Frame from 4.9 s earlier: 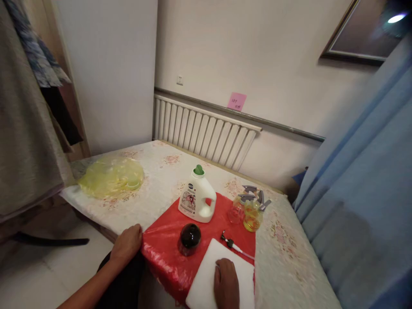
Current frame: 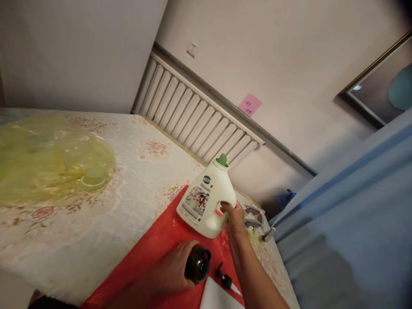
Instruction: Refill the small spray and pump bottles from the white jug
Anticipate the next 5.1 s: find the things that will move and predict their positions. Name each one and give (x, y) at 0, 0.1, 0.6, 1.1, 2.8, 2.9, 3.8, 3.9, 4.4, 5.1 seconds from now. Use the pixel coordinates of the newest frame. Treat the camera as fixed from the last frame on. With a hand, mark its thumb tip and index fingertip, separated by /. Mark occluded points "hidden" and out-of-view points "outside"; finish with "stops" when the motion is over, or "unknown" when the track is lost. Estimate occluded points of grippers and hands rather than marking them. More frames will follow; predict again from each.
white detergent jug with green spout: (207, 201) (216, 201) (255, 249) (275, 303) outside outside outside outside (286, 307) (286, 305)
dark round bottle: (197, 264) (197, 264) (197, 262) (196, 253) stops
left hand: (189, 283)/(202, 250) (191, 281)/(202, 251) (193, 279)/(202, 249) (191, 269)/(198, 234) (194, 271)/(201, 238) (194, 270)/(201, 238) (192, 271)/(201, 238) (192, 271)/(201, 238) (193, 270)/(203, 241) (196, 270)/(203, 243)
right hand: (222, 202)/(224, 200) (231, 201)/(233, 199) (270, 236)/(275, 238) (298, 282)/(283, 277) (277, 281)/(260, 264) (276, 280)/(259, 262) (276, 276)/(260, 260) (275, 275)/(260, 260) (274, 272)/(260, 257) (273, 271)/(259, 256)

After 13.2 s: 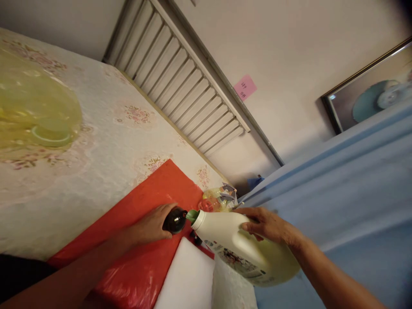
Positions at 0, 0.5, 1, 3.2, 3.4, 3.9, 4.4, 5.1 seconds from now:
white detergent jug with green spout: (245, 245) (245, 246) (245, 246) (221, 226) (210, 208) (189, 206) (176, 213) (177, 211)
dark round bottle: (174, 220) hidden hidden (172, 212) (164, 210) (140, 229) (137, 269) (161, 268)
right hand: (240, 226)/(231, 215) (240, 227)/(231, 216) (240, 227)/(231, 216) (239, 228)/(238, 224) (227, 216)/(228, 211) (205, 224)/(205, 212) (197, 233)/(198, 221) (192, 279)/(191, 267)

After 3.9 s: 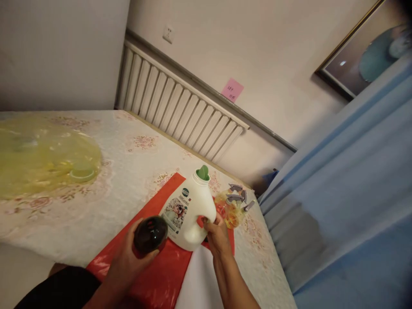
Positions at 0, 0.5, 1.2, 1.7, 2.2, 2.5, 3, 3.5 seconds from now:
white detergent jug with green spout: (189, 211) (179, 218) stops
dark round bottle: (150, 236) (149, 270) (171, 269) (176, 267) (177, 269) (177, 269) (175, 271) (178, 268)
black pump head with tube: (213, 245) (213, 245) (213, 245) (212, 241) (225, 231) (230, 233) (194, 251) (189, 254)
left hand: (153, 245)/(142, 220) (154, 279)/(144, 245) (174, 281)/(167, 249) (177, 278)/(171, 246) (175, 282)/(174, 249) (176, 283)/(175, 249) (177, 284)/(176, 251) (180, 280)/(175, 249)
right hand: (205, 225)/(204, 214) (199, 234)/(199, 224) (202, 279)/(201, 268) (220, 252)/(215, 244) (226, 240)/(223, 231) (233, 242)/(230, 228) (194, 265)/(193, 252) (187, 285)/(197, 247)

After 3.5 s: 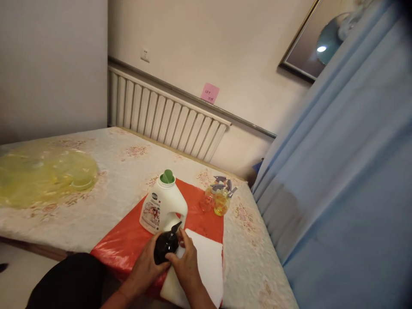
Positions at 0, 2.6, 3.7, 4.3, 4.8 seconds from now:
dark round bottle: (165, 247) (218, 216) stops
black pump head with tube: (173, 234) (225, 204) stops
left hand: (167, 256)/(162, 233) (183, 263)/(187, 257) (187, 249)/(190, 224) (184, 251)/(189, 224) (183, 250)/(187, 227)
right hand: (171, 256)/(179, 228) (212, 256)/(209, 252) (209, 259)/(213, 233) (205, 261)/(210, 233) (205, 261)/(210, 233)

